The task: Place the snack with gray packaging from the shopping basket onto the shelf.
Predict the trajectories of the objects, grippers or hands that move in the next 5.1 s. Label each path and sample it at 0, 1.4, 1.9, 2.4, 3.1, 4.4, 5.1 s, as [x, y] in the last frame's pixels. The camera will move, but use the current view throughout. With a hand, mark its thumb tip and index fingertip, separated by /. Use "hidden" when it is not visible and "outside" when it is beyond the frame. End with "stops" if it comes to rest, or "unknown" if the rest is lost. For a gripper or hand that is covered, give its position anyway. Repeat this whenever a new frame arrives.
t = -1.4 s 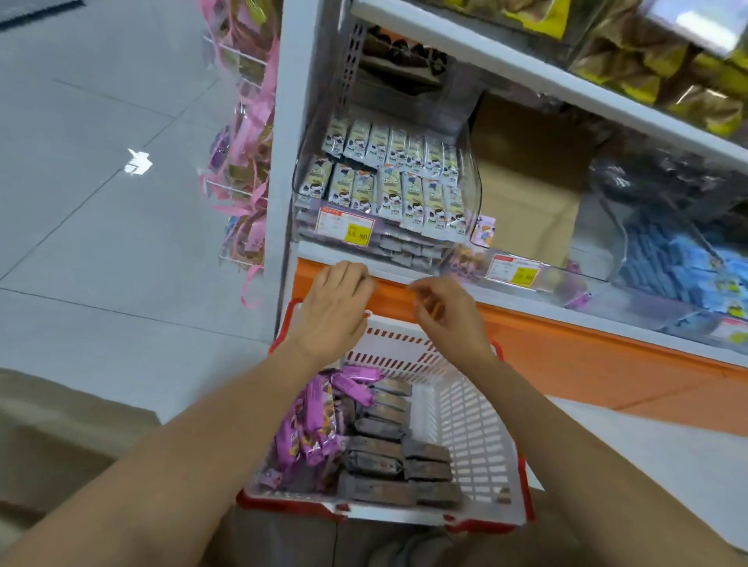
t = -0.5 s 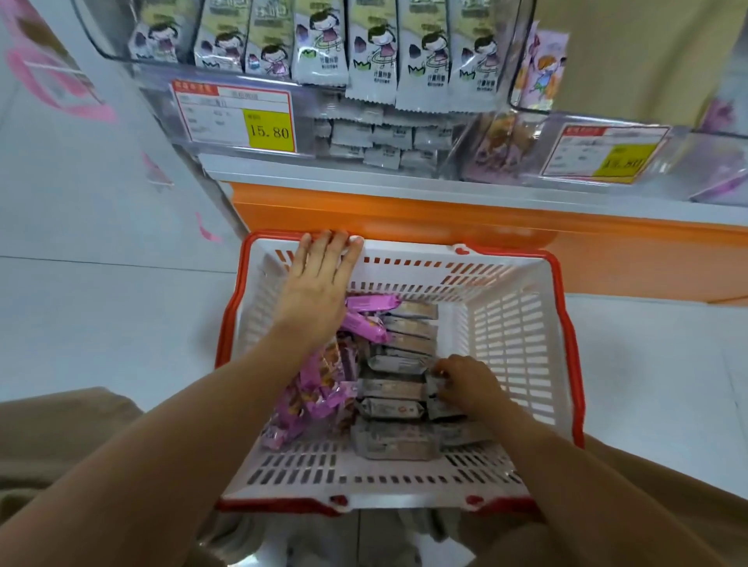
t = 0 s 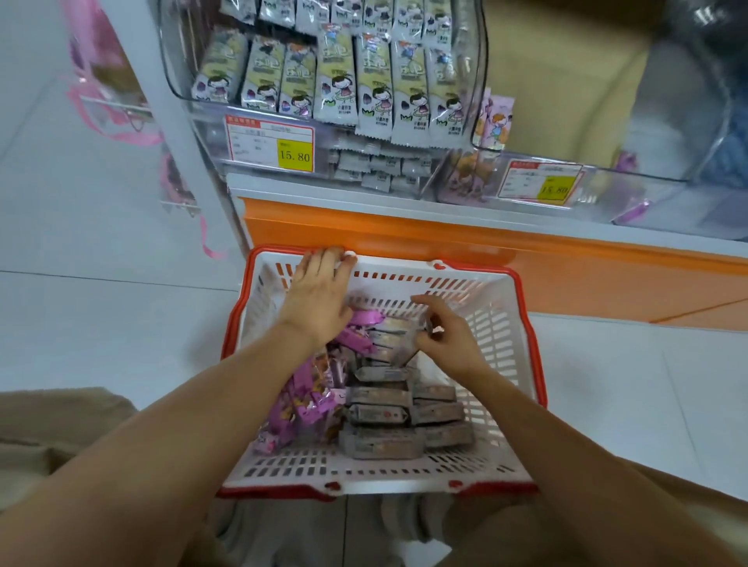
gray snack packet: [403, 344] [275, 43] [284, 61] [297, 64] stops
gray snack packet: [385, 375] [385, 375] [385, 375] [385, 375] [381, 373] [387, 289] [304, 234]
left hand: [350, 303]/[355, 253] [254, 190]/[246, 92] [255, 202]/[248, 101] [322, 296]/[336, 247] [324, 297]/[327, 244] [358, 292]/[355, 281] [331, 254]/[322, 272]
right hand: [414, 333]/[409, 303] [282, 60]/[282, 27] [283, 71]/[291, 71] [410, 306]/[404, 299] [399, 370]/[402, 360] [416, 275]/[405, 292] [320, 294]/[334, 248]

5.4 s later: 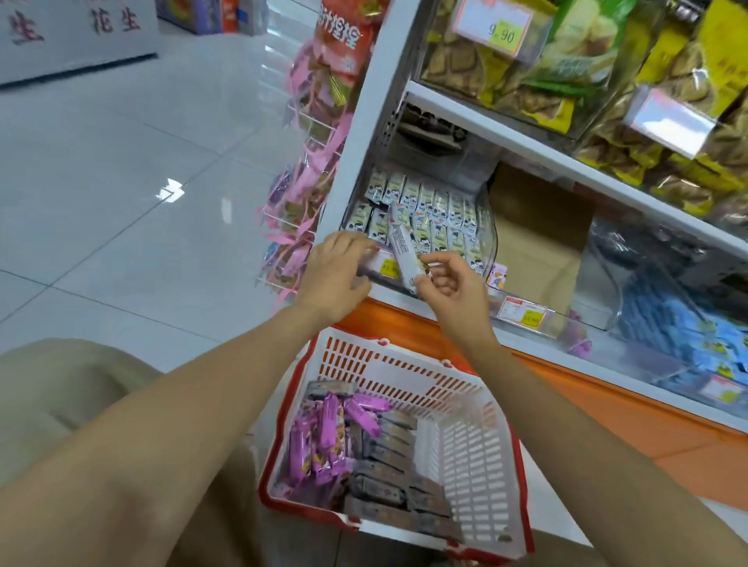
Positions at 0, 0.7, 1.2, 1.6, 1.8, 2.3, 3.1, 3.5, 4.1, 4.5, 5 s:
gray snack packet: [406, 257] [382, 218] [385, 224] stops
gray snack packet: [380, 472] [380, 472] [380, 472] [380, 472] [380, 472] [378, 471] [418, 370] [407, 346] [394, 227] [365, 213] [364, 217]
left hand: [368, 274]/[374, 239] [342, 279]/[359, 232] [351, 310]/[363, 281] [371, 364]/[389, 323] [371, 369]/[379, 322] [364, 368]/[369, 332] [409, 372]/[406, 380] [407, 351]/[408, 357] [343, 272]/[347, 220] [328, 274]/[339, 220] [330, 281]/[333, 242]
right hand: [416, 277]/[419, 262] [377, 219]/[387, 221] [404, 278]/[402, 274] [413, 414]/[414, 411] [406, 443]/[406, 444] [398, 489]/[397, 468] [437, 368]/[433, 365] [410, 357]/[424, 336] [401, 240]/[406, 223] [358, 206]/[367, 200] [377, 229]/[370, 213]

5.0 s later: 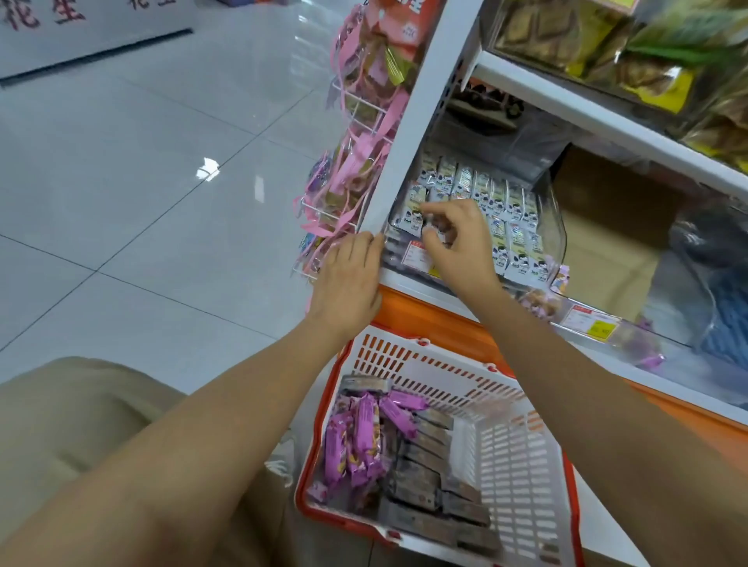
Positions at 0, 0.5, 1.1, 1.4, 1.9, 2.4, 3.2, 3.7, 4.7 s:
gray snack packet: [460, 489] [460, 489] [449, 493] [447, 481] [456, 424] [495, 371] [472, 329] [544, 238] [536, 191]
left hand: [373, 282]/[378, 239] [415, 364]/[432, 323] [419, 381]/[436, 339] [412, 382]/[432, 340] [419, 380]/[434, 342] [482, 375]/[484, 388] [478, 312]/[466, 323] [467, 263]/[470, 224] [458, 248]/[456, 217]
right hand: [429, 227]/[421, 207] [475, 392]/[466, 382] [446, 486]/[445, 491] [445, 481]/[441, 472] [462, 426]/[470, 419] [499, 378]/[526, 368] [486, 361]/[499, 346] [553, 257]/[560, 248] [530, 198]/[538, 200]

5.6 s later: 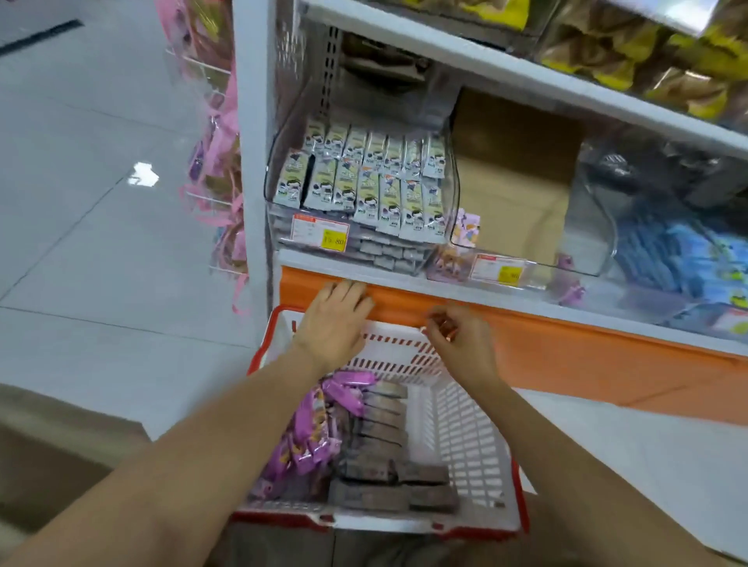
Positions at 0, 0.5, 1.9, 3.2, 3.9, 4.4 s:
gray snack packet: [381, 433] [381, 433] [387, 417] [421, 204] [412, 144] [410, 143]
left hand: [357, 339]/[365, 305] [346, 354]/[356, 308] [349, 360]/[355, 308] [356, 238]/[362, 215] [352, 230]/[345, 184] [347, 242]/[350, 185]
right hand: [430, 323]/[424, 317] [398, 427]/[395, 413] [402, 423]/[398, 416] [432, 230]/[435, 208] [409, 142]/[417, 134] [411, 157]/[408, 144]

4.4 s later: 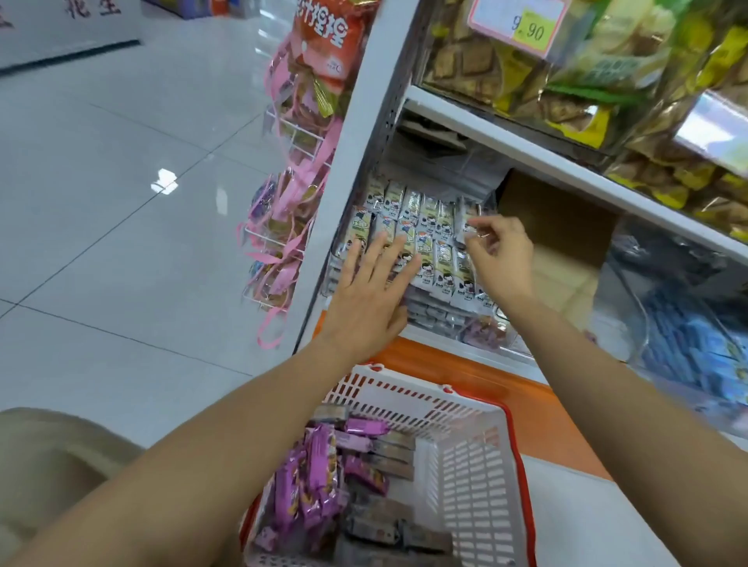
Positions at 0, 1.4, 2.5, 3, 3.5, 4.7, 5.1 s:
gray snack packet: [393, 468] [384, 467] [443, 413] [458, 336] [463, 215] [450, 214] [450, 214]
left hand: [401, 303]/[413, 251] [359, 409]/[377, 362] [437, 408]/[446, 418] [439, 343]/[447, 341] [397, 277]/[400, 236] [400, 375]/[408, 350] [368, 404]/[381, 360]
right hand: [471, 233]/[468, 220] [394, 501]/[388, 480] [464, 390]/[478, 368] [465, 369]/[478, 353] [465, 225]/[475, 218] [446, 355]/[437, 354] [418, 454]/[415, 436]

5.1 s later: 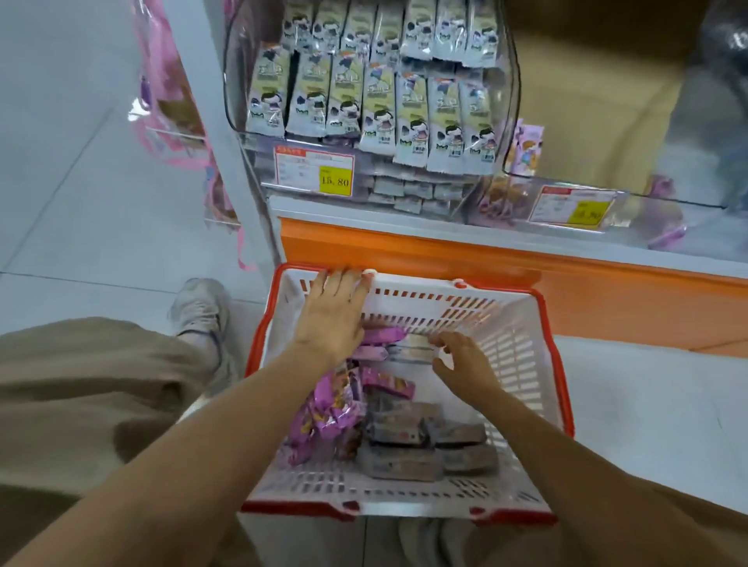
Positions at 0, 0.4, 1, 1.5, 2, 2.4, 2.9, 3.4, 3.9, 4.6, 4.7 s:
gray snack packet: [411, 355] [407, 354] [406, 361] [423, 342] [433, 313] [403, 272] [412, 88] outside [383, 6] [390, 15] [390, 15]
left hand: [364, 318]/[370, 266] [352, 320]/[362, 273] [351, 321]/[359, 275] [387, 308]/[388, 283] [411, 320]/[427, 318] [422, 301]/[412, 299] [327, 150]/[323, 89] [319, 173]/[310, 97] [317, 173]/[312, 100] [377, 320]/[385, 277] [379, 322]/[386, 270]
right hand: [434, 359]/[431, 340] [412, 379]/[410, 355] [420, 386]/[415, 372] [446, 343]/[444, 341] [475, 282]/[476, 290] [418, 311]/[430, 276] [431, 127]/[438, 95] outside [380, 15]/outside [445, 288]/[437, 291] [444, 314]/[436, 310]

